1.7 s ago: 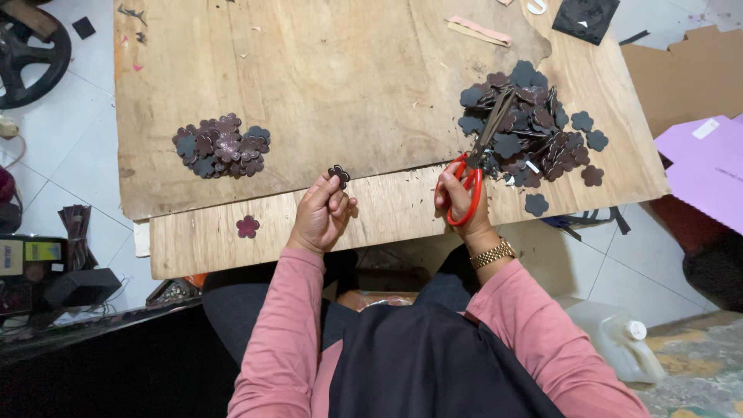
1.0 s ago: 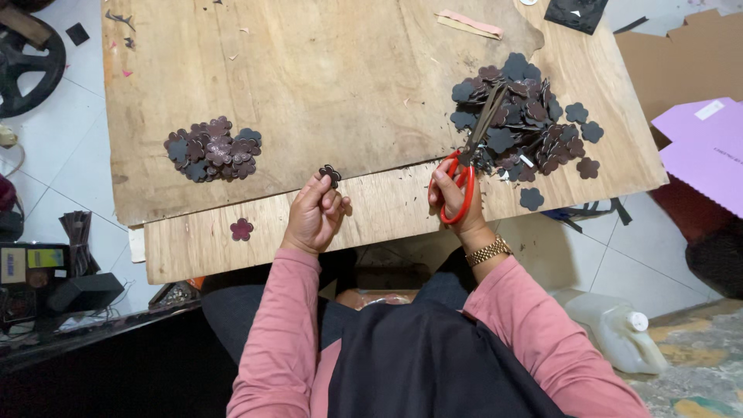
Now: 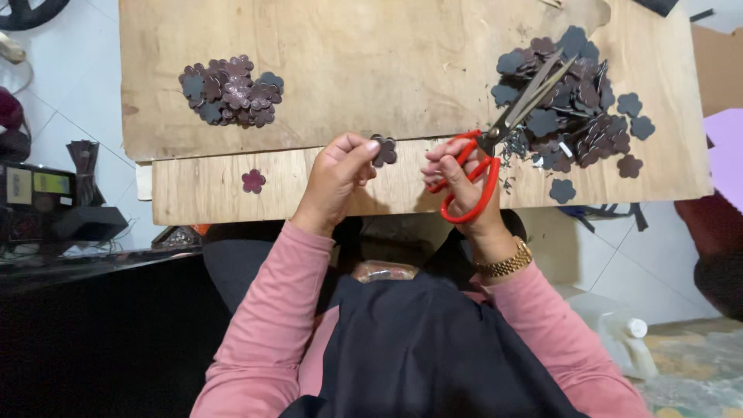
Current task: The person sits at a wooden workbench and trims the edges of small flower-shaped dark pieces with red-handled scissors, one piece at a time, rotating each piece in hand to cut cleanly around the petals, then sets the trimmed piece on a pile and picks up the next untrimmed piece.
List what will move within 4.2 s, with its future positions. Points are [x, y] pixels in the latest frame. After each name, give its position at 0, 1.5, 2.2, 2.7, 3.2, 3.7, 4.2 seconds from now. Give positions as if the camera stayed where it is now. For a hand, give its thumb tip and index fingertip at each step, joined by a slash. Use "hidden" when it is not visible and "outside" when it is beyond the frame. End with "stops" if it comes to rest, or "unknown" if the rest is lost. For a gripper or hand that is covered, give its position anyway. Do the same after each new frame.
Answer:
red-handled scissors: [491, 139] [556, 154] [427, 210] [423, 213] [420, 206] stops
dark brown flower-shaped piece: [383, 151] [440, 164] [399, 158] [409, 160] [403, 161] [401, 161] [396, 161]
left hand: [376, 141]/[374, 148] [420, 192]/[427, 179] [388, 169]/[388, 159] [399, 177]/[391, 171] [396, 174]/[386, 173] [395, 174]/[384, 175] [392, 174]/[381, 170]
right hand: [444, 151]/[445, 146] [460, 171]/[486, 157] [408, 258]/[401, 204] [424, 263]/[394, 198] [428, 252]/[389, 212] [425, 249]/[390, 226] [432, 245]/[400, 233]

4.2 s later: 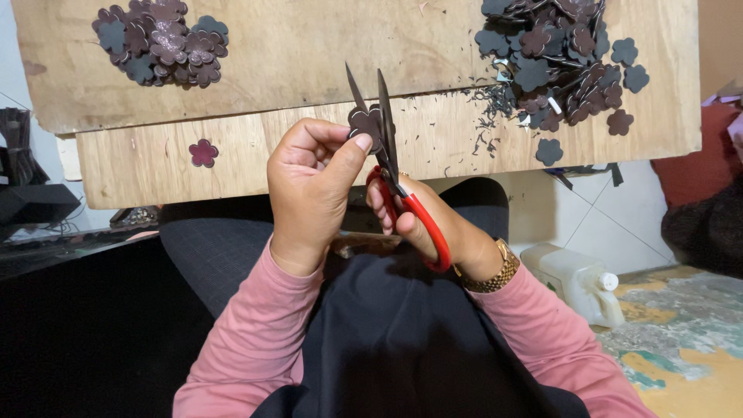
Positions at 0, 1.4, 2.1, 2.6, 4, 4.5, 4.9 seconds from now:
red-handled scissors: [394, 179] [394, 176] [388, 187] [386, 193] [439, 162] [488, 139] [492, 137]
dark brown flower-shaped piece: [367, 125] [376, 128] [359, 126] [367, 147] [367, 127] [393, 152] [386, 157]
left hand: [362, 140]/[349, 137] [372, 148]/[370, 155] [349, 142]/[352, 145] [354, 161]/[352, 166] [359, 147]/[363, 138] [389, 167]/[391, 153] [386, 165]/[382, 160]
right hand: [410, 223]/[375, 207] [412, 220]/[375, 204] [413, 230]/[367, 207] [407, 239]/[370, 224] [392, 199]/[400, 182] [409, 164]/[429, 149] [418, 161]/[434, 146]

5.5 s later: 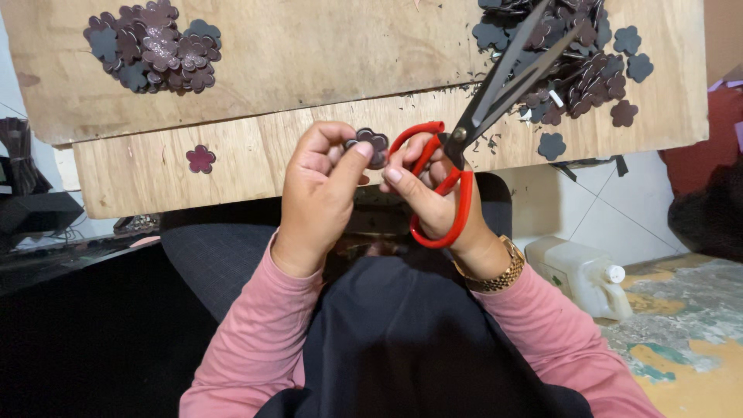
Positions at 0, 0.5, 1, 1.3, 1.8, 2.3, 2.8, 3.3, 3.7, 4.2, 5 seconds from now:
red-handled scissors: [459, 137] [394, 182] [390, 189] stops
dark brown flower-shaped piece: [368, 146] [351, 138] [357, 140] [360, 142] [362, 139] [363, 139] [362, 139] [360, 144] [357, 146] [366, 134] [361, 132]
left hand: [362, 148]/[361, 136] [346, 141]/[338, 122] [352, 147]/[331, 111] [353, 150]/[326, 111] [355, 154]/[327, 105] [356, 155]/[318, 104] [357, 154]/[320, 103] [352, 156]/[313, 100] [348, 157]/[309, 102] [360, 157]/[364, 148] [358, 153]/[362, 147]
right hand: [395, 176]/[407, 159] [382, 227]/[374, 206] [380, 239]/[367, 198] [376, 234]/[369, 201] [382, 229]/[373, 209] [391, 239]/[366, 204] [392, 228]/[374, 211] [397, 229]/[383, 222] [396, 225]/[387, 230] [398, 221]/[381, 222] [402, 232]/[371, 215]

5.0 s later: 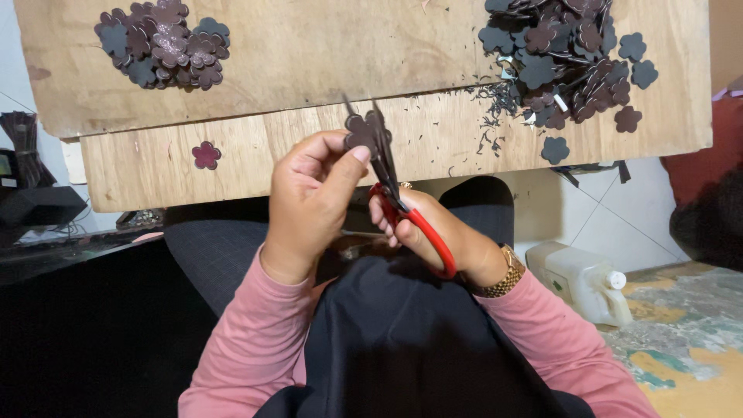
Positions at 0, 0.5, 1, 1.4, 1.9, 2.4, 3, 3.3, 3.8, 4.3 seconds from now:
red-handled scissors: [394, 192] [390, 199] [389, 201] [389, 198] [392, 190] [472, 142] [517, 130] [505, 122] [430, 163] [410, 172]
dark brown flower-shaped piece: [367, 132] [364, 153] [365, 157] [366, 154] [364, 137] [400, 147] [381, 140] [385, 142] [374, 146] [369, 146]
left hand: [363, 153]/[367, 147] [355, 170]/[357, 170] [356, 173]/[357, 174] [358, 170]/[360, 168] [357, 157]/[357, 153] [392, 167]/[391, 161] [378, 157]/[380, 155] [381, 158]/[372, 154] [365, 150]/[375, 127] [364, 147]/[366, 130]
right hand: [406, 232]/[375, 215] [407, 239]/[377, 230] [408, 238]/[384, 238] [397, 236]/[384, 231] [384, 235]/[385, 216] [408, 161]/[424, 150] [446, 147]/[462, 141] [450, 146]/[470, 133] [419, 204]/[407, 157] [407, 208]/[387, 169]

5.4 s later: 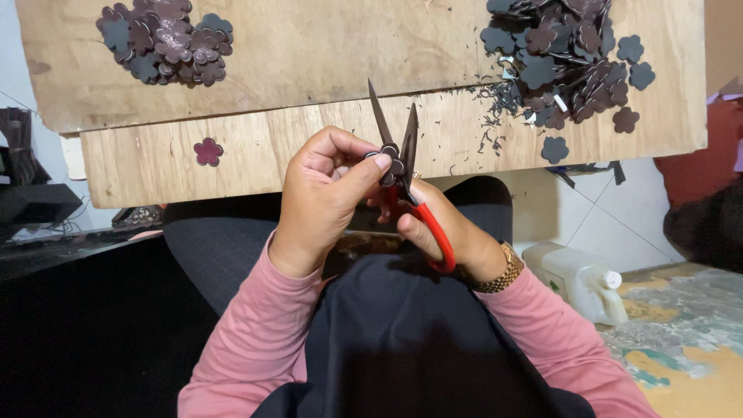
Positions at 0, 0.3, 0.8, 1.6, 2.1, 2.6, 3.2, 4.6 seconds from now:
dark brown flower-shaped piece: [387, 163] [388, 162] [391, 158] [389, 155] [373, 153] [379, 153] [376, 154] [346, 147]
left hand: [381, 159]/[372, 153] [383, 159]/[374, 153] [386, 158]/[375, 157] [383, 156]/[373, 154] [371, 149]/[367, 136] [376, 150]/[367, 138] [374, 148]/[365, 136] [356, 152]/[345, 130]
right hand: [407, 227]/[372, 193] [405, 223]/[376, 196] [401, 220]/[375, 197] [402, 215]/[384, 207] [410, 217]/[381, 202] [399, 217]/[379, 200] [396, 211]/[383, 209] [395, 208]/[392, 211]

